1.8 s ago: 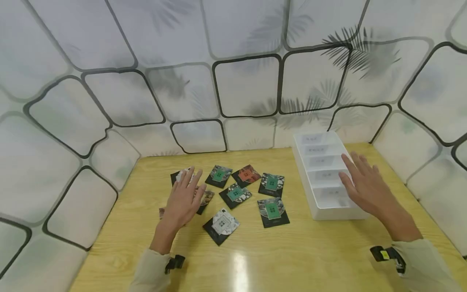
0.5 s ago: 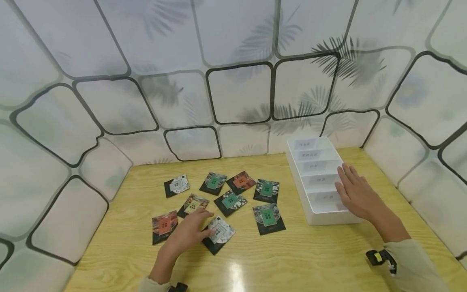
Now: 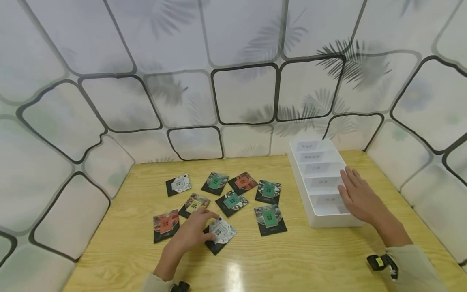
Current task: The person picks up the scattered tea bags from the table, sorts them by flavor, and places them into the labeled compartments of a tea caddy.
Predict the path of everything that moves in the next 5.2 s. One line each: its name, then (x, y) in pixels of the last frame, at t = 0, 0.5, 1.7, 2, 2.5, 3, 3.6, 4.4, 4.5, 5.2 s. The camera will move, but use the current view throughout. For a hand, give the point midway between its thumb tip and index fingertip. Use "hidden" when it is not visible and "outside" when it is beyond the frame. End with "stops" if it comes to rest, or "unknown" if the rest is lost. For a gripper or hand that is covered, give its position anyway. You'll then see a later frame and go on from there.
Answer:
white and black tea bag: (219, 235) (220, 235) (215, 217) (222, 208) (232, 196) (239, 186) (254, 175) (279, 167) (282, 166) (297, 161)
left hand: (219, 228) (223, 231) (218, 211) (223, 202) (231, 188) (238, 180) (250, 170) (275, 161) (278, 160) (293, 156)

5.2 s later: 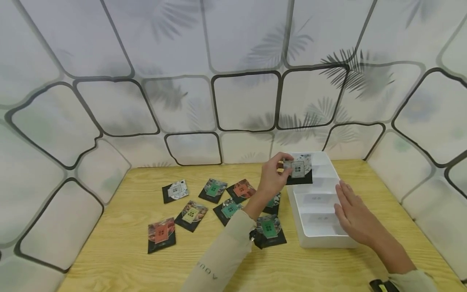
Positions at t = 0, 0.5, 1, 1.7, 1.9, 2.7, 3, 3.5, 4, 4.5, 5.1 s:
white and black tea bag: (298, 170) (306, 172) (308, 177) (308, 180) (304, 185) stops
left hand: (294, 164) (301, 167) (302, 172) (302, 177) (301, 177) (291, 182) (285, 187) (273, 195) (272, 206) (271, 220) (270, 228)

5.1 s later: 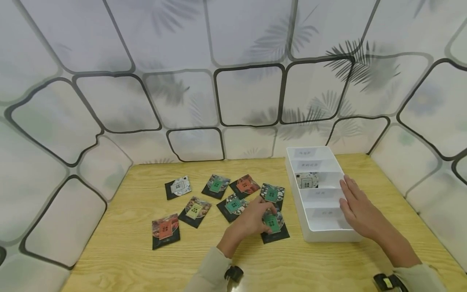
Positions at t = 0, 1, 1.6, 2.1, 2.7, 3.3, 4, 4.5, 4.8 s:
green and black tea bag: (274, 226) (271, 214) (276, 203) (278, 198) (287, 190) (302, 186) (316, 183) (319, 186) (320, 190)
left hand: (274, 224) (269, 210) (272, 198) (274, 192) (283, 185) (297, 180) (311, 178) (314, 182) (315, 185)

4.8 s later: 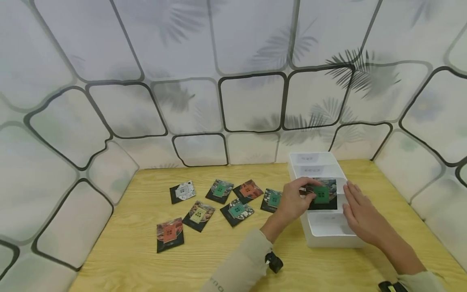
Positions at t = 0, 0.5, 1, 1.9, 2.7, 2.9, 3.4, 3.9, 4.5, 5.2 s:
green and black tea bag: (322, 195) (322, 199) (321, 200) (317, 204) stops
left hand: (317, 189) (318, 194) (317, 197) (301, 189) (278, 186) (275, 188) (280, 199) (281, 202) (275, 198) (271, 194)

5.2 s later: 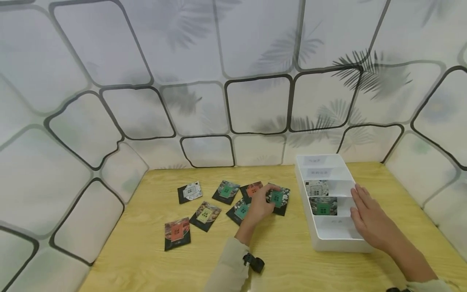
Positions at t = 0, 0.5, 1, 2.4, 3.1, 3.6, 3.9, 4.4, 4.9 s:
green tea bag with white flower print: (277, 200) (276, 190) (285, 177) (312, 163) (317, 167) (317, 169) (313, 174) stops
left hand: (277, 196) (275, 184) (283, 172) (310, 159) (316, 163) (314, 168) (313, 167) (308, 168) (298, 172)

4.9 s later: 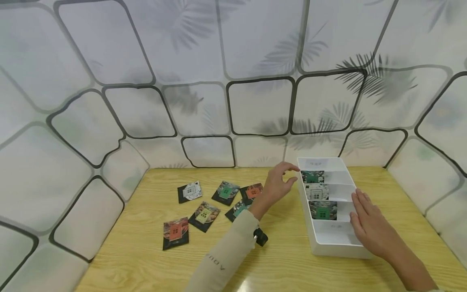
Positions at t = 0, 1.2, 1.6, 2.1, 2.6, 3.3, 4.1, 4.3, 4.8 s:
red and black tea bag: (252, 193) (255, 194) (255, 194) (256, 195) (253, 193) (255, 191) (259, 192) (260, 192) (263, 189)
left hand: (298, 175) (258, 189) (257, 196) (256, 194) (253, 191) (254, 184) (257, 185) (258, 185) (260, 183)

